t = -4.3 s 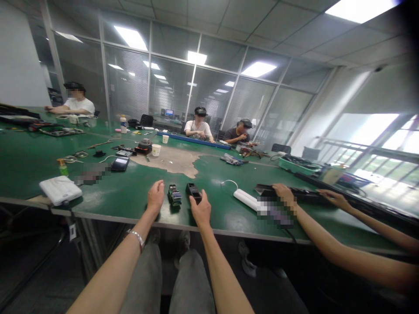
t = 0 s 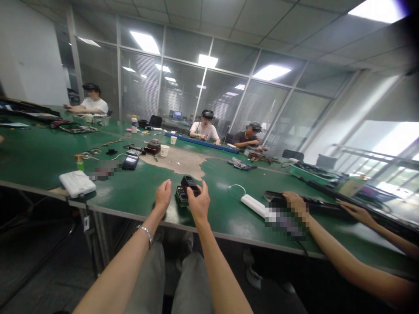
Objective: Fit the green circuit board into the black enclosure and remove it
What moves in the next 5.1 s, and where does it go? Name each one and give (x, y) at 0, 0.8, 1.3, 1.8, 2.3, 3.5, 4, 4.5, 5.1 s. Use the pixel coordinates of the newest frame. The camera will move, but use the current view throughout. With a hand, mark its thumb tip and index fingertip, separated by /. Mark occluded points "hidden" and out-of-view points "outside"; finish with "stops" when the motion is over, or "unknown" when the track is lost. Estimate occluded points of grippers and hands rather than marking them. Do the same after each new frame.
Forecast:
black plastic enclosure: (191, 186) (183, 193) (184, 194) (200, 189) (200, 194) (200, 194) (199, 184) (187, 189) (184, 194)
right hand: (191, 189)/(203, 180) (179, 196)/(194, 185) (182, 197)/(194, 188) (199, 192)/(210, 185) (199, 198)/(211, 191) (199, 199)/(213, 190) (200, 189)/(214, 182) (187, 191)/(201, 183) (181, 201)/(197, 189)

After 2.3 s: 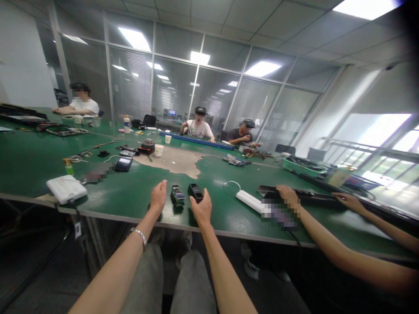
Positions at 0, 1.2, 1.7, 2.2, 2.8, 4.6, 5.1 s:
black plastic enclosure: (195, 193) (195, 192) (193, 183) (181, 188) (178, 194) (197, 193) (187, 185)
right hand: (193, 196)/(206, 189) (194, 198)/(208, 188) (194, 188)/(208, 180) (181, 190)/(195, 181) (176, 200)/(192, 188) (196, 198)/(208, 189) (188, 188)/(200, 180)

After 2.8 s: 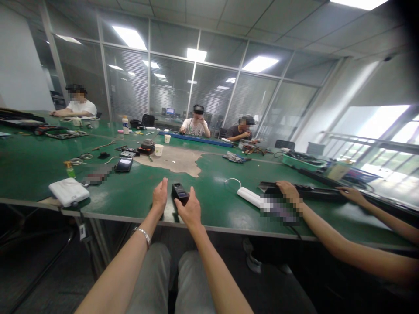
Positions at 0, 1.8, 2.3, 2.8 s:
black plastic enclosure: (180, 193) (198, 191) (189, 183) (180, 191)
right hand: (178, 199)/(193, 186) (197, 196)/(209, 187) (190, 186)/(201, 178) (179, 193)/(191, 182)

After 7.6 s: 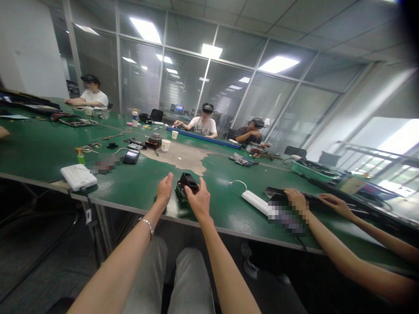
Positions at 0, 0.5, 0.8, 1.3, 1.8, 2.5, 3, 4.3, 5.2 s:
black plastic enclosure: (189, 183) (184, 189) (183, 189) (193, 179) (200, 189) (200, 190) (187, 183) (203, 184) (204, 188)
right hand: (188, 186)/(201, 177) (181, 193)/(195, 181) (181, 193)/(195, 182) (192, 183)/(205, 176) (198, 193)/(211, 186) (200, 191)/(210, 186) (187, 184)/(198, 176) (203, 186)/(214, 179) (202, 191)/(214, 185)

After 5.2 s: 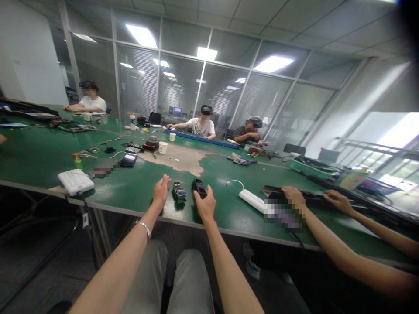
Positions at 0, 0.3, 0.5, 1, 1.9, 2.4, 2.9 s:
black plastic enclosure: (199, 188) (188, 183) (182, 184) (179, 188) (183, 190) (190, 181) (204, 190)
right hand: (197, 191)/(209, 185) (188, 187)/(200, 179) (181, 187)/(193, 178) (177, 193)/(189, 180) (179, 196)/(193, 184) (190, 184)/(202, 176) (202, 194)/(215, 185)

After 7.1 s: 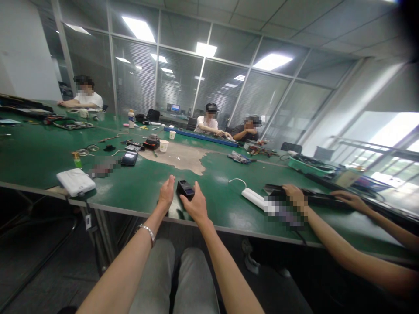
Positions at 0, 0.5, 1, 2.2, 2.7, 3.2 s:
black plastic enclosure: (185, 190) (186, 186) (205, 188) (183, 189) (185, 186) (205, 188)
right hand: (183, 195)/(196, 181) (185, 188)/(198, 180) (205, 191)/(217, 184) (181, 193)/(192, 181) (185, 188)/(196, 178) (205, 190)/(217, 183)

